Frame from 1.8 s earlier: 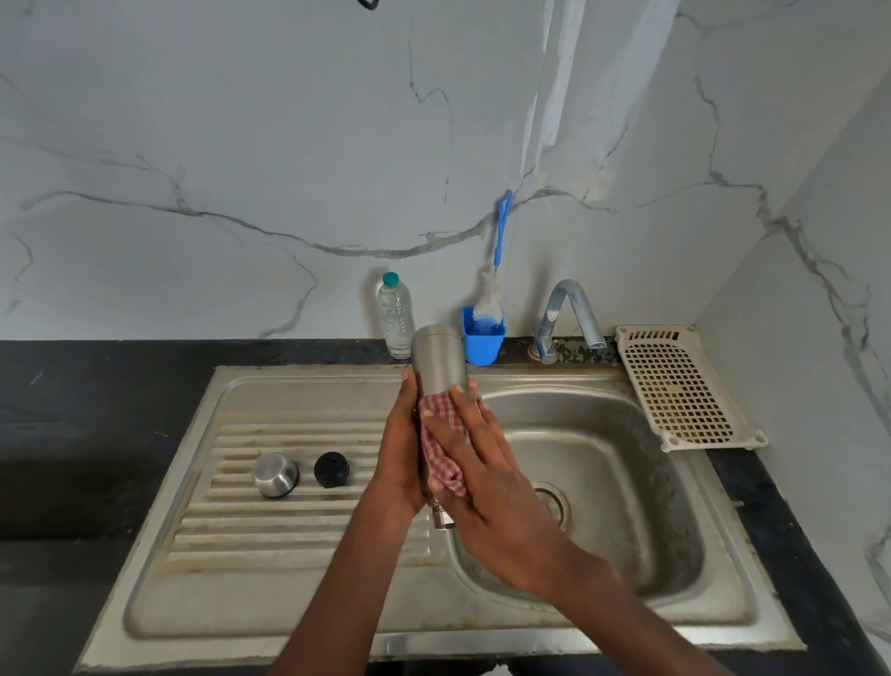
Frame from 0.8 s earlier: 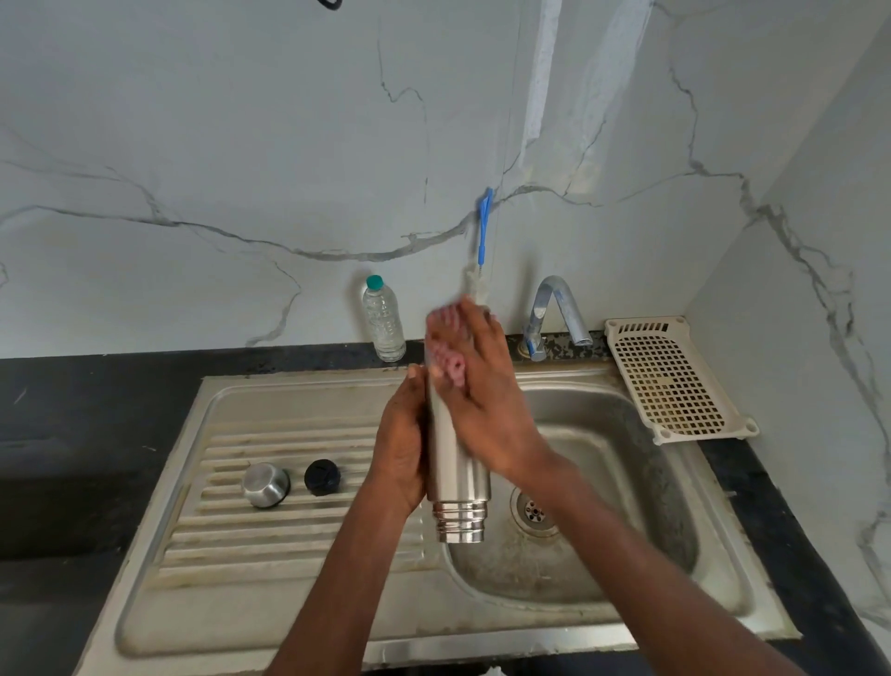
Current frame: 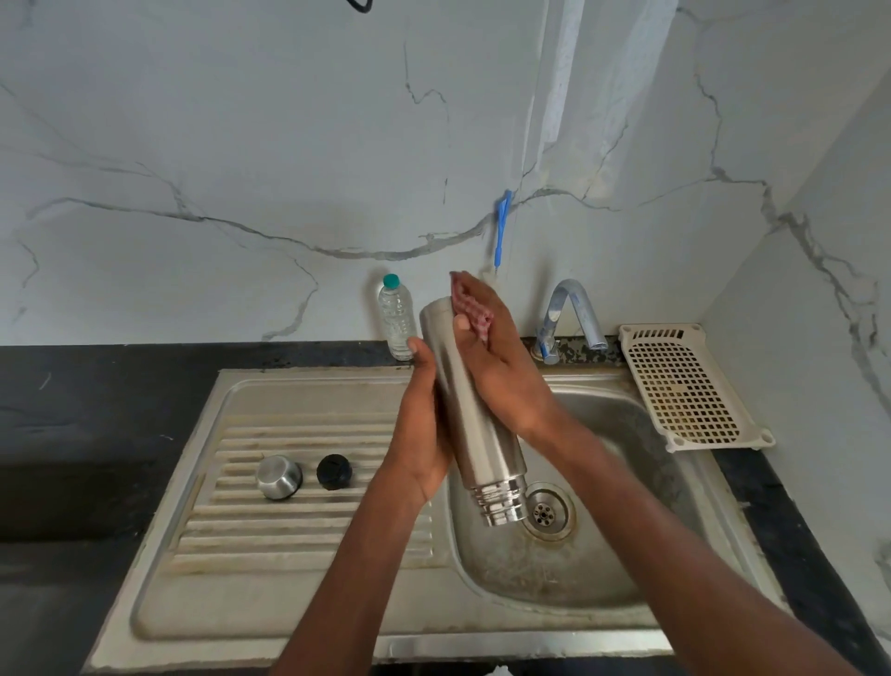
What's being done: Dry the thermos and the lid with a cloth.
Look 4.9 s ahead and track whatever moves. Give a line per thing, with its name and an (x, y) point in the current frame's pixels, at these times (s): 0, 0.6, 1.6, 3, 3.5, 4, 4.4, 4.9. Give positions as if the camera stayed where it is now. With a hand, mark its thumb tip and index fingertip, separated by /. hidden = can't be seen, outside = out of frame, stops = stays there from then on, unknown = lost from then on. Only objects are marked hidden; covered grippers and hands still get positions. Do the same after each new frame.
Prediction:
steel thermos flask: (471, 410) (472, 424) (427, 387) (424, 361) (434, 361) (414, 343) (430, 343) (432, 360)
red checkered cloth: (472, 309) (477, 333) (472, 383) (487, 476) (497, 473) (513, 394) (518, 394) (529, 403)
left hand: (419, 347)/(471, 345) (439, 356)/(472, 353) (373, 321)/(433, 337) (400, 307)/(414, 317) (415, 304)/(414, 307) (409, 297)/(431, 313) (424, 302)/(437, 316) (427, 324)/(434, 334)
right hand: (457, 314)/(469, 274) (456, 352)/(479, 289) (449, 394)/(459, 343) (512, 390)/(467, 422) (507, 391)/(466, 426) (494, 377)/(473, 388) (508, 386)/(496, 375) (499, 393)/(484, 399)

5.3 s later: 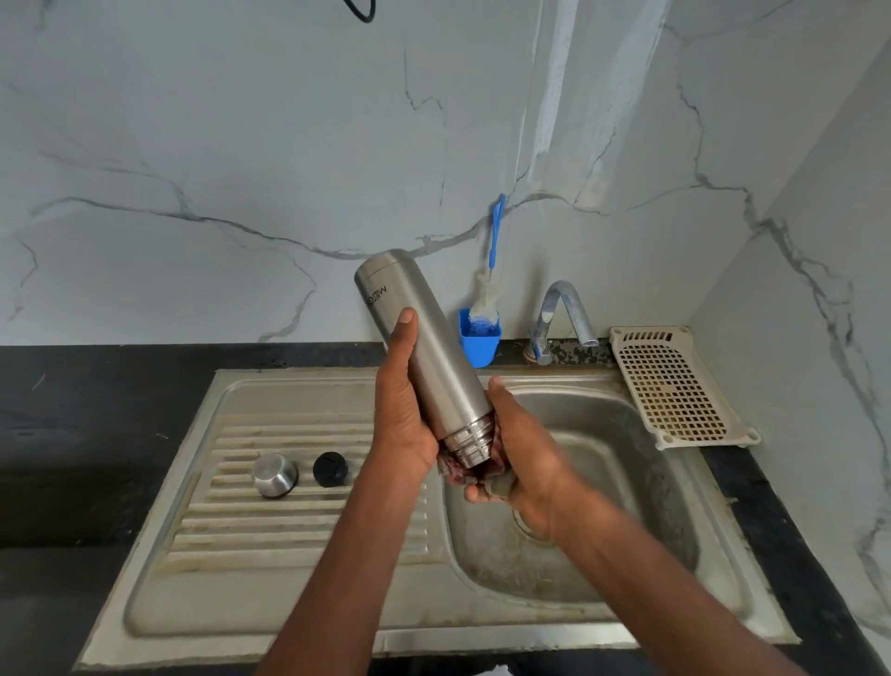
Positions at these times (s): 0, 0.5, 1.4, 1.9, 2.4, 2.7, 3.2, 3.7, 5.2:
steel thermos flask: (427, 355) (450, 397) (438, 377) (463, 392) (442, 401) (448, 428) (440, 378) (448, 403) (421, 388)
red checkered cloth: (476, 470) (469, 308) (481, 354) (502, 299) (465, 392) (498, 299) (495, 292) (502, 302) (471, 419)
left hand: (421, 317)/(434, 332) (424, 348)/(461, 347) (412, 327)/(462, 345) (429, 341)/(475, 348) (423, 352)/(470, 359) (478, 418)/(475, 382) (477, 408)/(443, 341) (488, 419)/(476, 371) (402, 330)/(418, 355)
right hand: (498, 378)/(453, 421) (448, 304)/(467, 263) (455, 350)/(451, 324) (481, 292)/(495, 266) (443, 405)/(471, 338) (469, 290)/(448, 296) (468, 288)/(447, 294) (476, 297)/(451, 297) (445, 406)/(441, 393)

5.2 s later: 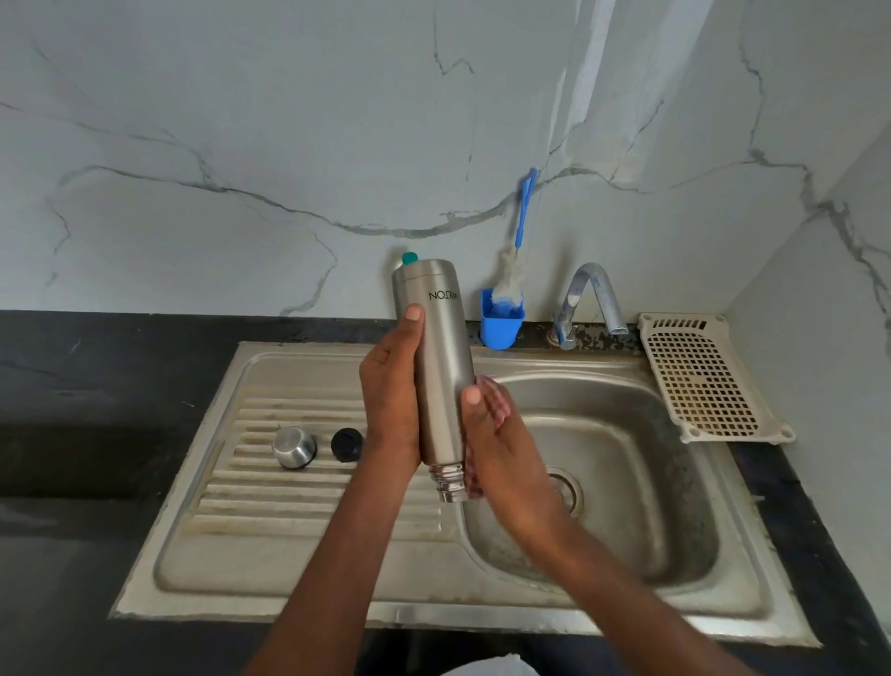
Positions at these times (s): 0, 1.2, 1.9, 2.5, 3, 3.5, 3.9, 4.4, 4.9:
steel thermos flask: (440, 374) (423, 307) (459, 407) (320, 378) (169, 443) (183, 456) stops
red checkered cloth: (490, 407) (488, 415) (490, 354) (417, 451) (317, 443) (279, 454) (322, 451) (391, 430) (514, 416)
steel cup lid: (294, 447) (294, 447) (294, 447) (294, 447) (294, 447) (294, 447) (294, 447) (300, 445) (427, 446)
left hand: (422, 312)/(438, 338) (432, 287)/(397, 264) (471, 373)/(468, 371) (369, 384)/(303, 358) (226, 442)/(167, 424) (233, 463)/(173, 442) (245, 522)/(248, 503) (303, 443)/(284, 415) (450, 430)/(432, 428)
right hand: (464, 394)/(461, 379) (515, 358)/(450, 379) (468, 344)/(455, 339) (414, 411)/(392, 420) (302, 429)/(302, 435) (264, 447)/(269, 444) (316, 451)/(314, 436) (387, 427)/(390, 407) (507, 418)/(501, 411)

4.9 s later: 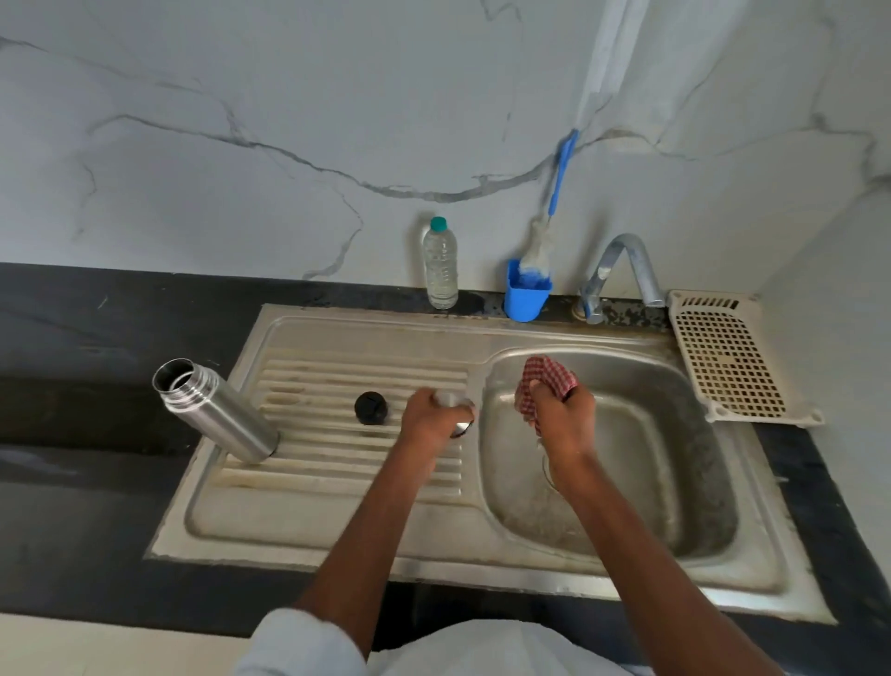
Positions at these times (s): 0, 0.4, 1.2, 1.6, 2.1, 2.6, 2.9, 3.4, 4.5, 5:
red checkered cloth: (543, 386) (551, 376) (508, 375) (540, 345) (556, 351) (582, 343) (554, 308) (573, 310) (528, 317) (572, 316)
steel cup lid: (452, 413) (485, 378) (503, 355) (516, 339) (548, 310) (555, 312) (552, 315) (547, 320) hidden (546, 298)
left hand: (477, 397)/(459, 395) (476, 363)/(495, 367) (479, 322)/(531, 357) (473, 295)/(553, 330) (533, 289)/(567, 295) (493, 265)/(574, 283) (544, 286)/(596, 303) (492, 289)/(559, 291) (479, 272)/(557, 300) (493, 283)/(554, 272)
right hand: (535, 388)/(530, 381) (545, 376)/(544, 355) (510, 408)/(512, 339) (513, 344)/(512, 310) (579, 295)/(523, 314) (594, 278)/(559, 267) (547, 280)/(533, 311) (580, 254)/(537, 282) (519, 279)/(504, 275) (568, 248)/(524, 281)

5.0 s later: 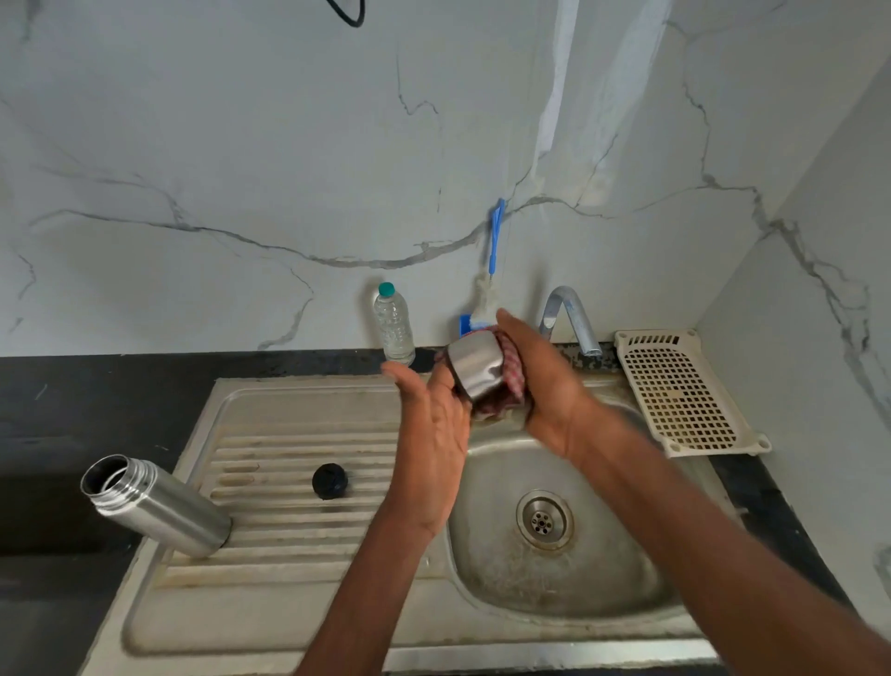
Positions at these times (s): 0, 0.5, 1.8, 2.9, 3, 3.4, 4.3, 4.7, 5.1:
red checkered cloth: (507, 376) (500, 385) (467, 418) (474, 412) (460, 430) (441, 374) (412, 481) (380, 528) (339, 518)
steel cup lid: (476, 364) (484, 402) (423, 376) (438, 418) (427, 388) (447, 410) (363, 430) (270, 540) (262, 524)
left hand: (414, 361)/(484, 337) (397, 367)/(498, 362) (466, 423)/(459, 401) (372, 405)/(451, 380) (407, 388)/(447, 369) (386, 374)/(466, 374) (369, 419)/(374, 431) (277, 516)/(260, 520) (288, 525)/(242, 507)
right hand: (495, 313)/(458, 347) (493, 331)/(460, 357) (482, 377)/(426, 390) (458, 355)/(417, 394) (469, 381)/(411, 396) (428, 337)/(430, 380) (425, 428)/(388, 462) (382, 472)/(365, 508) (340, 467)/(329, 496)

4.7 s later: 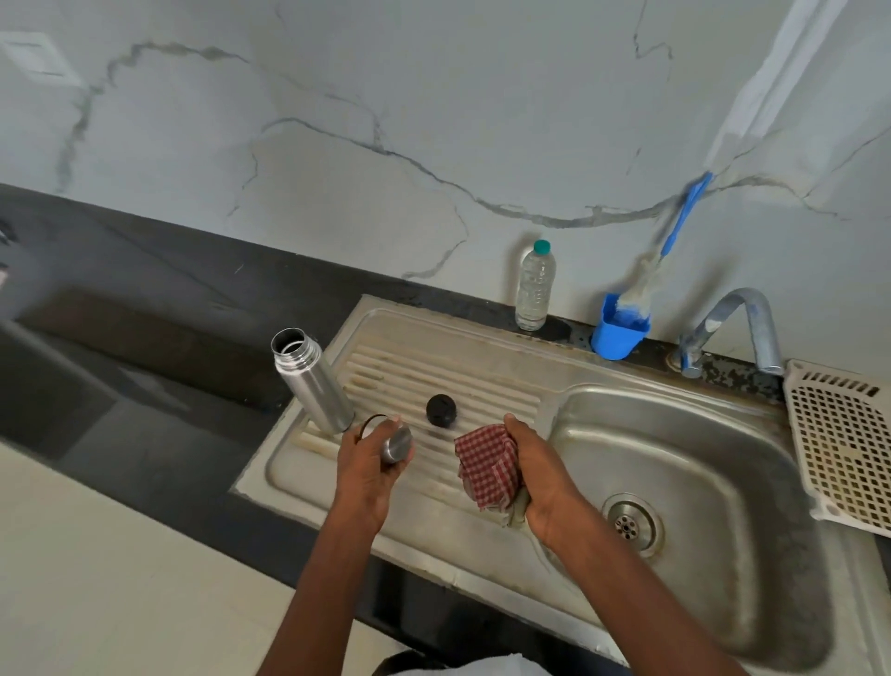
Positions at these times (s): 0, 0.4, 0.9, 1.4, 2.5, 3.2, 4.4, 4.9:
red checkered cloth: (487, 466) (452, 444) (459, 441) (507, 450) (653, 459) (630, 409) (600, 418) (637, 439)
steel cup lid: (388, 440) (380, 427) stops
black thermos stopper: (440, 410) (440, 410) (440, 410) (446, 408) (589, 435) (596, 421) (585, 391) (616, 394)
left hand: (400, 423)/(382, 422) (401, 435)/(367, 406) (398, 443)/(372, 404) (446, 418)/(436, 380) (583, 401)/(604, 445) (583, 409)/(590, 424) (588, 413)/(595, 381) (603, 408)/(602, 377)
right hand: (502, 417)/(477, 443) (464, 400)/(446, 422) (459, 413)/(456, 421) (517, 423)/(507, 430) (663, 437)/(652, 443) (627, 444)/(631, 386) (617, 440)/(610, 378) (624, 439)/(599, 399)

